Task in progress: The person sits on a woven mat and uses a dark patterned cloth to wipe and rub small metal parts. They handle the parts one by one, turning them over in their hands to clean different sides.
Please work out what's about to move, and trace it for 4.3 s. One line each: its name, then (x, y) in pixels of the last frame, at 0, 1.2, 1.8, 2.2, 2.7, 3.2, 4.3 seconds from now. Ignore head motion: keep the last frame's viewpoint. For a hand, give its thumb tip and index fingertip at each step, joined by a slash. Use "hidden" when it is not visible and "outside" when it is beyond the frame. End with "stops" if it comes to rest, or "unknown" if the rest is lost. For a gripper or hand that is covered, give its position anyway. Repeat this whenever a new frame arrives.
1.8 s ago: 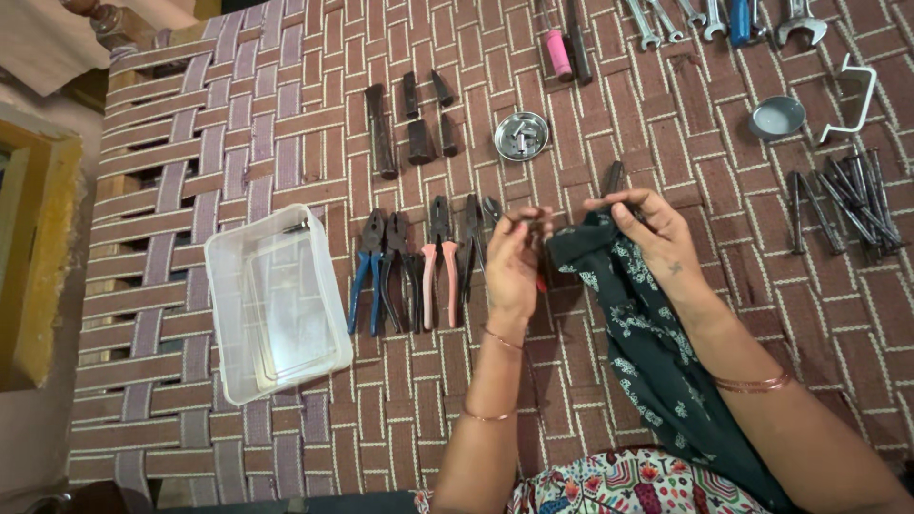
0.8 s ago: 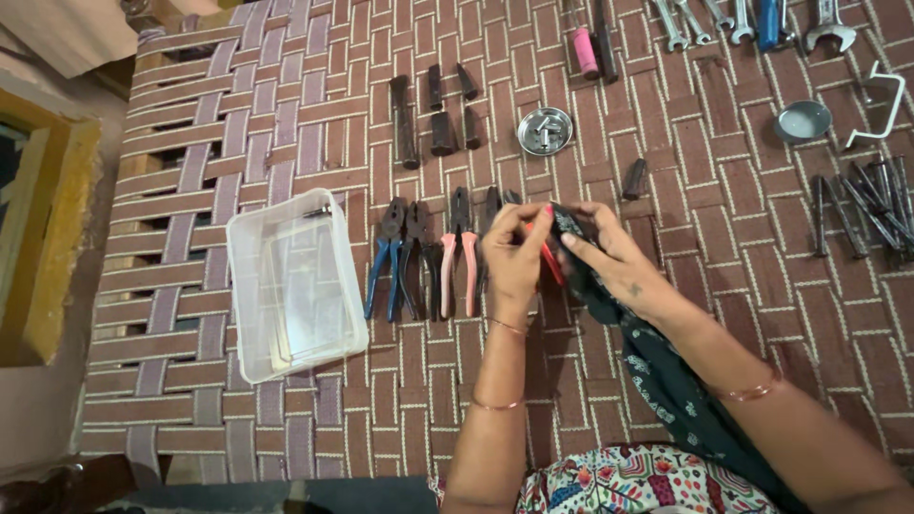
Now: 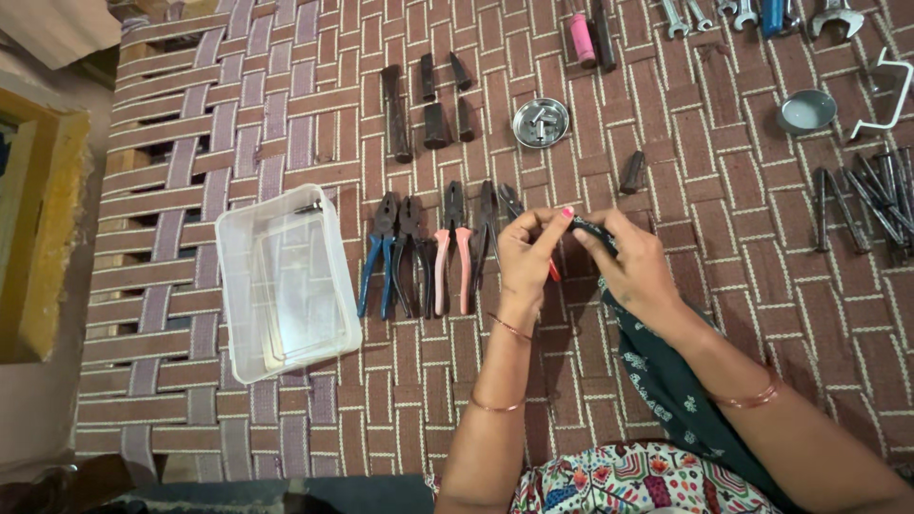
small metal part: hidden (559, 236) (583, 222) (589, 223) (591, 226) (558, 219) hidden
left hand: (565, 216)/(565, 218) (547, 205)/(566, 229) (584, 230)/(575, 197) (584, 228)/(582, 204) (584, 233)/(580, 223) (556, 214)/(561, 213) (584, 226)/(589, 215)
right hand: (580, 235)/(588, 223) (589, 237)/(589, 222) (601, 231)/(605, 218) (605, 233)/(606, 222) (604, 237)/(608, 210) (594, 242)/(601, 221) (602, 232)/(607, 262)

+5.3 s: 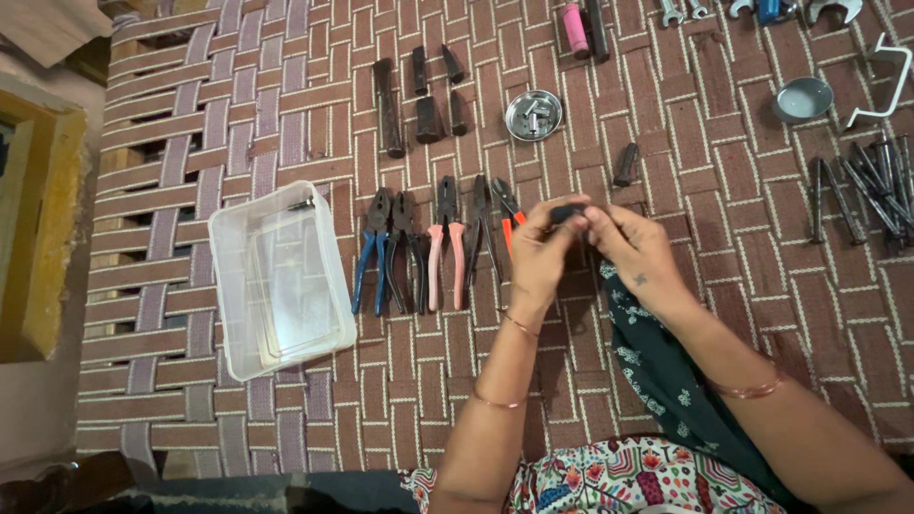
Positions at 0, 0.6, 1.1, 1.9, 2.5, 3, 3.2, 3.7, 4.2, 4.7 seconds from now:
small metal part: hidden (544, 210) (537, 205) (534, 204) (539, 205) (532, 206) (523, 203) (500, 198) (577, 215) (584, 217)
left hand: (579, 221)/(580, 209) (553, 210)/(555, 202) (537, 204)/(540, 199) (536, 205)/(540, 200) (543, 204)/(545, 199) (537, 206)/(539, 204) (574, 231)/(566, 200) (512, 200)/(512, 182) (575, 218)/(577, 212) (578, 222)/(581, 221)
right hand: (595, 217)/(587, 236) (583, 231)/(584, 224) (574, 237)/(566, 243) (576, 232)/(576, 250) (577, 232)/(566, 244) (585, 234)/(581, 260) (600, 222)/(588, 243) (624, 204)/(614, 221) (584, 230)/(587, 207) (588, 232)/(588, 210)

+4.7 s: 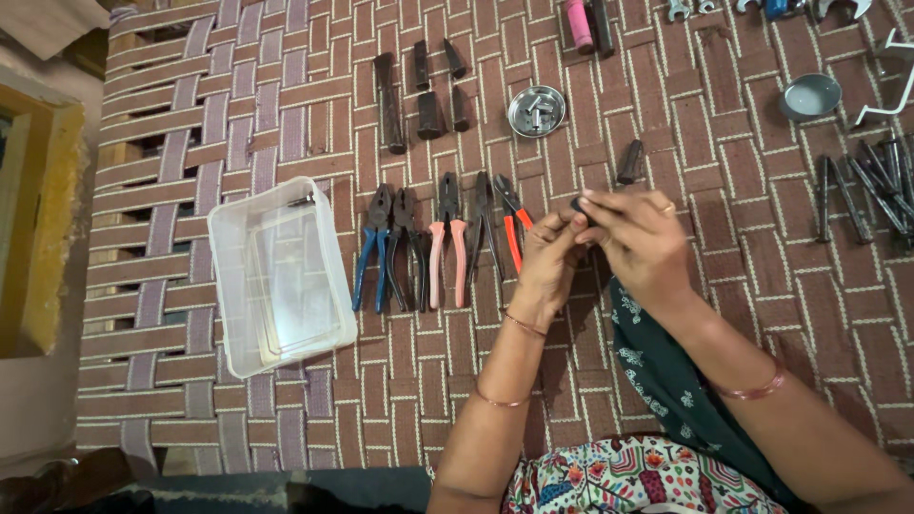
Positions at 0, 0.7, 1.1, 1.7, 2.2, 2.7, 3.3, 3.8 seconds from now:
right hand: (589, 230)/(590, 209) (600, 225)/(611, 210) (603, 227)/(604, 208) (592, 226)/(600, 211) (594, 231)/(601, 208) (599, 228)/(595, 204) (607, 225)/(602, 213) (607, 229)/(594, 217)

